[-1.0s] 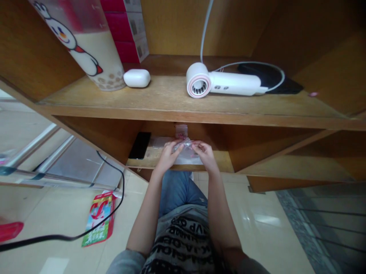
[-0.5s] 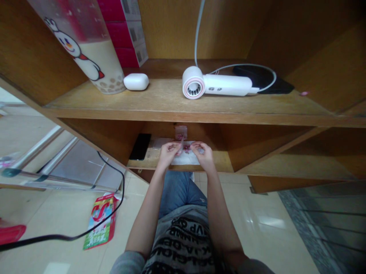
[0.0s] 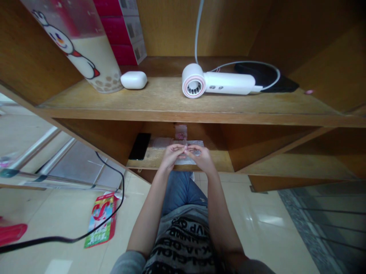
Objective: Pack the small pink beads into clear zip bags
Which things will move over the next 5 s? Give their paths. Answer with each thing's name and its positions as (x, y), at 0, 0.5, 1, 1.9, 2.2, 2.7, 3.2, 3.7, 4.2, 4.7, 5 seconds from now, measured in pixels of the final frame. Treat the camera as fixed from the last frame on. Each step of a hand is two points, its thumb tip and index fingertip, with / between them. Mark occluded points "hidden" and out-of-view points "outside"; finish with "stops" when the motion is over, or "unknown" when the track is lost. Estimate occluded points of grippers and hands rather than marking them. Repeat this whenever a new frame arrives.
small clear zip bag: (186, 151) (187, 152) (187, 152) (190, 151) (188, 151) (188, 151) (185, 148) (186, 150) (185, 146) (189, 145) (189, 144)
left hand: (187, 148)/(186, 147) (188, 150)/(188, 151) (187, 149)/(187, 155) (184, 150)/(183, 155) (178, 146)/(181, 146) (180, 149)/(183, 149) (177, 146)/(180, 147) (180, 146)/(181, 149) (177, 146)/(178, 144) (183, 150)/(183, 145) (185, 151)/(185, 144)
right hand: (186, 152)/(185, 149) (189, 150)/(186, 151) (188, 151)/(186, 152) (196, 150)/(194, 150) (195, 148)/(193, 150) (199, 147)/(198, 146) (196, 146)/(195, 148) (193, 146)/(188, 147) (196, 142)/(191, 143) stops

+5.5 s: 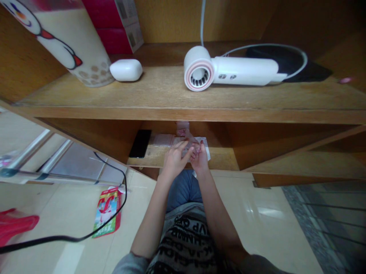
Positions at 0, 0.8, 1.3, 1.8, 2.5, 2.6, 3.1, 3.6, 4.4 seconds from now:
small clear zip bag: (190, 142) (169, 134) (165, 137) (164, 138) stops
left hand: (193, 149)/(191, 142) (166, 138)/(163, 132) (162, 138)/(159, 135) (161, 143)/(157, 137) (160, 141)/(155, 135) (163, 139)/(158, 133) (174, 139)/(169, 130) stops
right hand: (201, 139)/(194, 146) (197, 143)/(196, 149) (200, 143)/(199, 149) (200, 144)/(199, 148) (200, 143)/(200, 148) (200, 144)/(200, 148) (200, 134)/(197, 141) (176, 129)/(177, 138) (172, 134)/(173, 139)

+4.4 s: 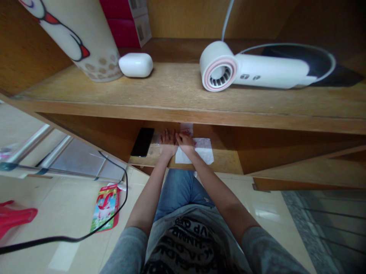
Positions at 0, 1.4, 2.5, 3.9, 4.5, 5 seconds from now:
small clear zip bag: hidden hidden hidden hidden (188, 131) (193, 148)
left hand: (176, 140)/(173, 131) (178, 139)/(173, 130) (193, 165)/(192, 166) (188, 148)/(188, 146) (188, 147)/(188, 146) (181, 140)/(186, 146)
right hand: (176, 134)/(177, 139) (179, 131)/(177, 137) (180, 129)/(178, 139) (196, 123)/(192, 127) (192, 128)/(190, 130) (204, 142)/(203, 139)

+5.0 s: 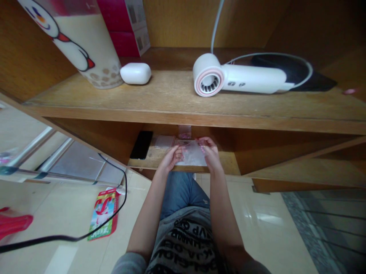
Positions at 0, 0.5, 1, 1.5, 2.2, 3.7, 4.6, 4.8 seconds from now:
small clear zip bag: (190, 150) (195, 154) (191, 155) (189, 158) (189, 157) (189, 152) stops
left hand: (179, 142)/(184, 148) (186, 154)/(186, 154) (185, 152)/(185, 152) (188, 154)/(187, 155) (189, 155)/(188, 160) (178, 153)/(181, 155) (179, 151)/(180, 152) (180, 151)/(181, 151)
right hand: (201, 144)/(200, 141) (204, 147)/(205, 142) (199, 148)/(198, 150) (190, 157)/(187, 160) (190, 156)/(189, 160) (199, 150)/(197, 151) (196, 151)/(193, 152) (196, 149)/(190, 152)

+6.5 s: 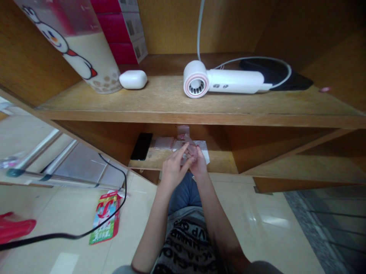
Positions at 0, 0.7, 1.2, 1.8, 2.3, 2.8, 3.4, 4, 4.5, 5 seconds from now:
small clear zip bag: (190, 149) (188, 151) (189, 149) (183, 146) (165, 139) (163, 140) (164, 142) hidden hidden hidden
left hand: (192, 159)/(188, 144) (192, 159)/(186, 142) (187, 154)/(187, 145) (177, 148)/(179, 141) (158, 140)/(156, 134) (156, 141)/(155, 138) (160, 144)/(157, 137) (178, 149)/(177, 137) stops
right hand: (196, 145)/(190, 146) (195, 146)/(187, 145) (194, 146)/(189, 150) (190, 147)/(188, 152) (203, 147)/(203, 151) (204, 147)/(203, 151) (204, 147)/(203, 151) (201, 141)/(199, 147) (184, 130)/(184, 138) (185, 130)/(184, 138)

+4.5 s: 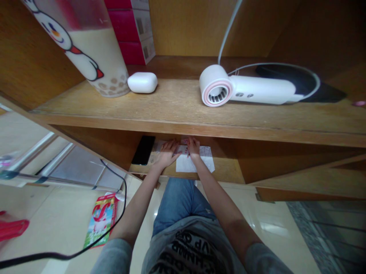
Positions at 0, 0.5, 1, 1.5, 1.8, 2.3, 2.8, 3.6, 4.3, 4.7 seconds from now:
small clear zip bag: hidden hidden hidden hidden hidden hidden hidden (194, 158) (191, 166) (188, 165)
left hand: (181, 154)/(180, 144) (180, 154)/(180, 144) (180, 154)/(180, 144) (181, 154)/(180, 145) (180, 154)/(179, 144) (181, 153)/(179, 141) (180, 152)/(177, 140) (187, 164)/(188, 164) (190, 169)/(193, 170) (190, 171)/(191, 173)
right hand: (189, 135)/(189, 143) (190, 135)/(188, 143) (189, 135)/(186, 142) (189, 136)/(185, 141) (193, 135)/(190, 142) (191, 138)/(192, 135) unknown

